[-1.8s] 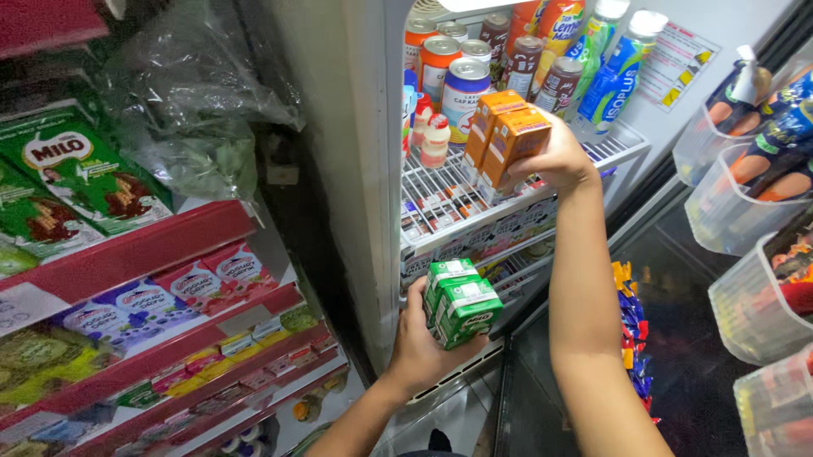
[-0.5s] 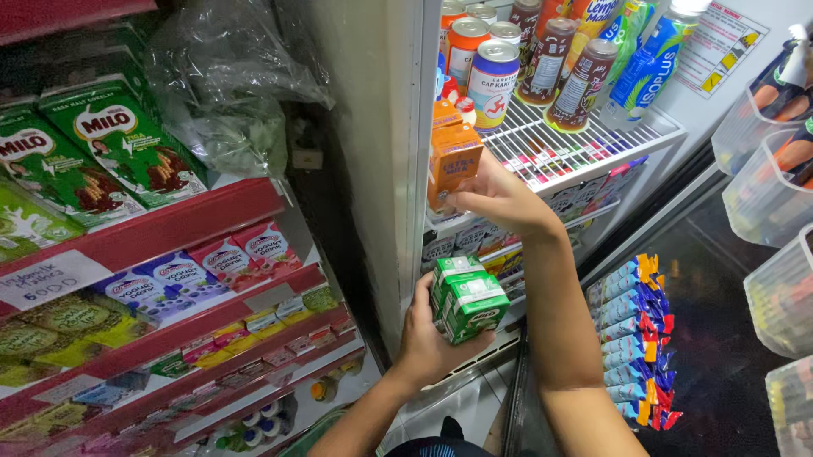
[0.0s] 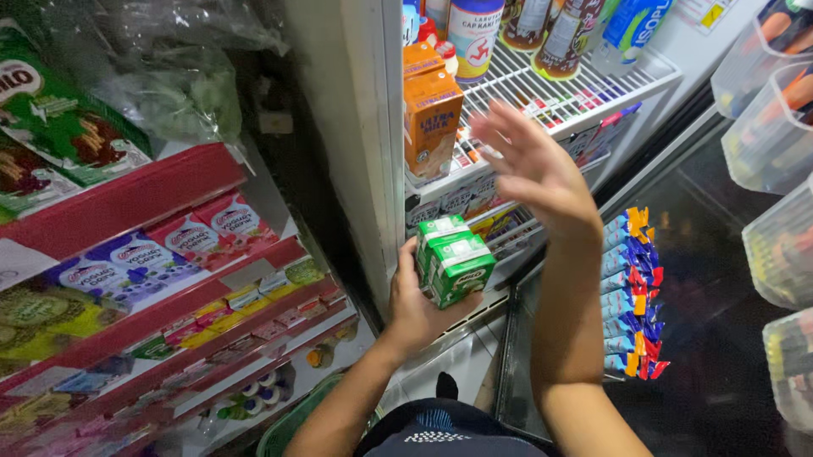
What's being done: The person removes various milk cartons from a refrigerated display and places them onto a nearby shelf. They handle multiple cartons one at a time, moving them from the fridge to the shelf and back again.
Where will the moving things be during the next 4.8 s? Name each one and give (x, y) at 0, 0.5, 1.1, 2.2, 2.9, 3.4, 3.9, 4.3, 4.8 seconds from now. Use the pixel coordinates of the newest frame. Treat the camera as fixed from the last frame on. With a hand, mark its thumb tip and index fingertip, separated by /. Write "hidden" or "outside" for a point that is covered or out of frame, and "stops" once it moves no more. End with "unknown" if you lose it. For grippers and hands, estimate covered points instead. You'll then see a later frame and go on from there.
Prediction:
pair of small green Milo cartons: (453, 260) (511, 193) (486, 128) (470, 270) stops
left hand: (480, 296)/(429, 236) (507, 292)/(444, 208) (492, 277)/(477, 238) (448, 288)/(438, 256) (371, 374)/(363, 351) (320, 445)/(307, 425) outside outside (312, 450)/(300, 441)
right hand: (499, 199)/(488, 114) (519, 248)/(513, 132) (500, 169)/(458, 80) (520, 173)/(546, 128) (481, 363)/(475, 368) (426, 407)/(437, 377) (346, 439)/(348, 401) (338, 456)/(345, 427) (350, 422)/(352, 404)

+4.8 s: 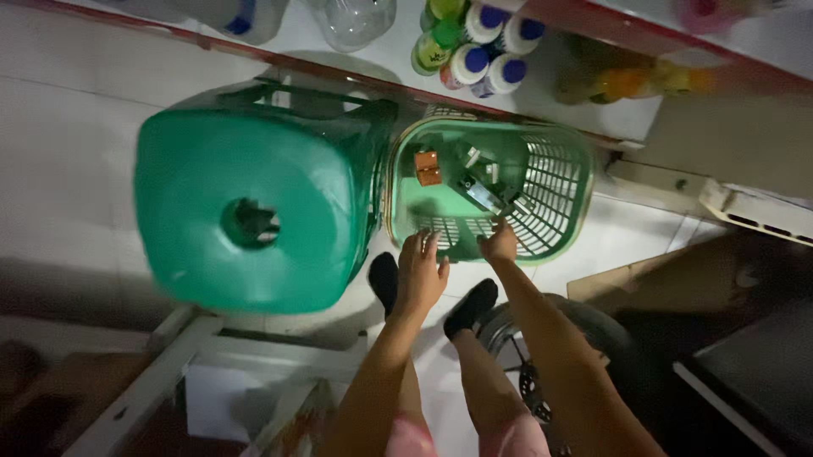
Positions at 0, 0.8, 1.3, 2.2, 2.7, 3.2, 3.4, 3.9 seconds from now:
green and white Cimory Fresh Milk carton: (480, 194) (462, 206) (439, 249) (502, 299) outside hidden hidden hidden
green and white Cimory Fresh Milk carton: (516, 206) (516, 206) (504, 201) (631, 285) outside outside outside outside
left hand: (446, 258)/(437, 231) (449, 236)/(426, 214) (411, 222)/(450, 224) (496, 309)/(510, 275) unknown
right hand: (477, 236)/(493, 216) (461, 220)/(471, 205) (509, 208)/(498, 192) (800, 423)/outside unknown

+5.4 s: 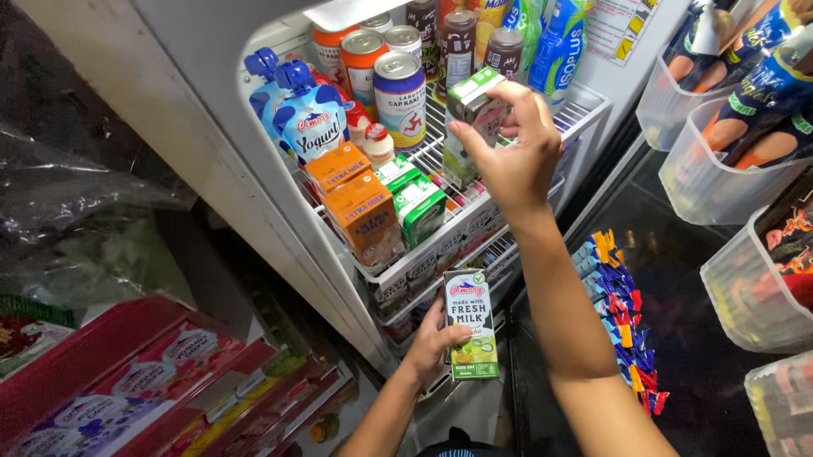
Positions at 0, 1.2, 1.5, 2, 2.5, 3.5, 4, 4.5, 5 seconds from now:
green and white Cimory Fresh Milk carton: (470, 324) (470, 312) (470, 310) (464, 315) (460, 317) (449, 332) (447, 339) (448, 344) (432, 351)
green and white Cimory Fresh Milk carton: (474, 124) (446, 128) (446, 128) (446, 128) (446, 128) (446, 128) (427, 105) (431, 116) (428, 123)
green and white Cimory Fresh Milk carton: hidden hidden (520, 183) (547, 201) (513, 151) (456, 143) (439, 125) (445, 123) (455, 113)
left hand: (465, 330)/(463, 288) (465, 319)/(469, 286) (465, 319)/(463, 279) (456, 323)/(458, 283) (454, 323)/(457, 283) (441, 342)/(440, 291) (440, 348)/(439, 300) (439, 353)/(438, 302) (423, 362)/(425, 308)
right hand: (454, 123)/(492, 87) (509, 185)/(520, 163) (508, 202)/(529, 185) (529, 205)/(577, 201) (503, 149)/(564, 129) (421, 134)/(466, 68) (414, 93)/(451, 45) (421, 150)/(446, 96) (438, 157)/(469, 92)

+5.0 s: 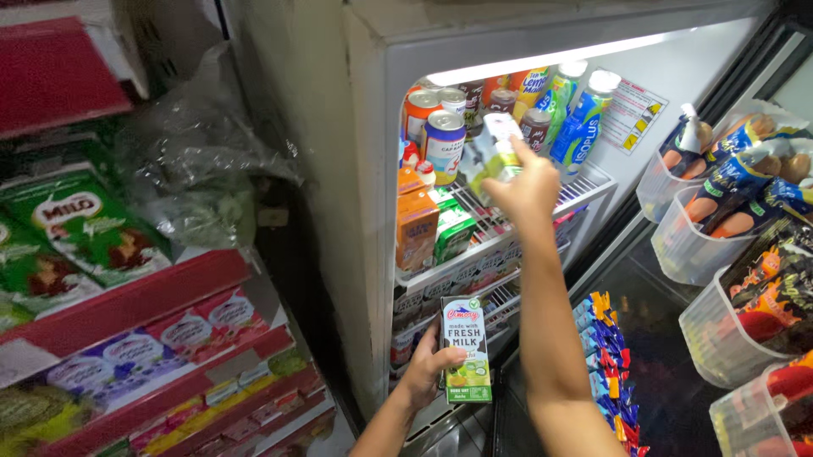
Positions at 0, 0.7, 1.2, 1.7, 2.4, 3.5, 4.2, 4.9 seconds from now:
green and white Cimory Fresh Milk carton: (465, 349) outside outside outside outside outside outside outside
green and white Cimory Fresh Milk carton: (480, 159) (498, 350) (293, 443) outside outside outside outside hidden
green and white Cimory Fresh Milk carton: (503, 152) (517, 376) outside outside outside outside outside outside
left hand: (460, 354)/(459, 314) outside/(382, 424) outside outside outside outside outside outside
right hand: (487, 183)/(515, 139) (529, 415)/(513, 371) outside/(309, 444) outside outside outside outside outside

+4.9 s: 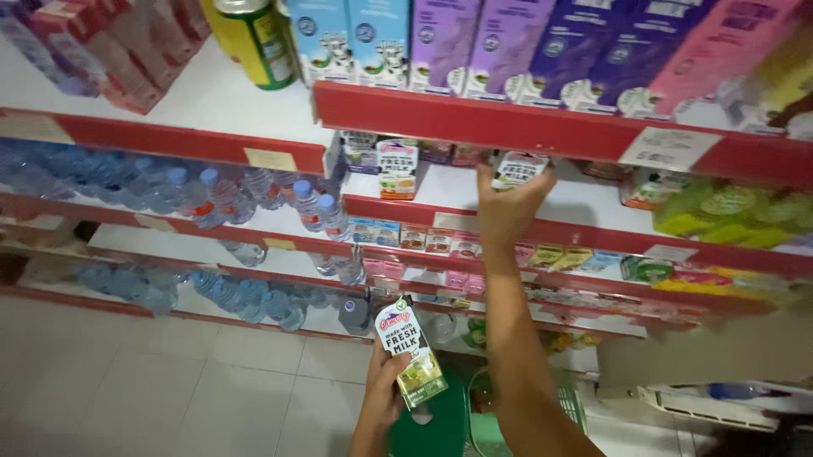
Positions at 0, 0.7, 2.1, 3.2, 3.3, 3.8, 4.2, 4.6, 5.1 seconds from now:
green and white Cimory Fresh Milk carton: (410, 352) (703, 395) outside outside outside stops
green and white Cimory Fresh Milk carton: (520, 171) (479, 156) hidden hidden hidden hidden hidden hidden hidden
left hand: (405, 356)/(402, 323) (645, 385)/(626, 331) outside outside outside outside outside outside outside
right hand: (478, 166)/(538, 157) (709, 411)/(692, 390) outside outside outside outside outside outside outside

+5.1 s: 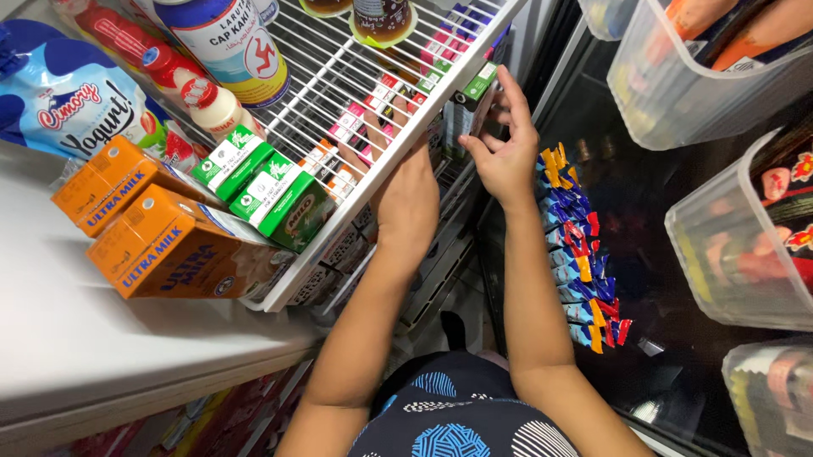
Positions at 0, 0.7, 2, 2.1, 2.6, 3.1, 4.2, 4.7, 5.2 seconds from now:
green and white Cimory Fresh Milk carton: (469, 104) (461, 108) (437, 67) (437, 67) hidden hidden hidden hidden hidden
left hand: (416, 156)/(414, 107) (418, 161)/(416, 117) (418, 146)/(408, 96) (418, 145)/(401, 97) (430, 124)/(403, 73) (431, 124)/(412, 71) (428, 124)/(413, 60) (428, 124)/(417, 64) (424, 132)/(418, 70)
right hand: (459, 141)/(500, 70) (453, 141)/(481, 83) (468, 51)/(463, 19) (448, 40)/(439, 10) (417, 62)/(409, 27) (431, 47)/(414, 27) (429, 26)/(413, 1) (438, 20)/outside (438, 21)/outside

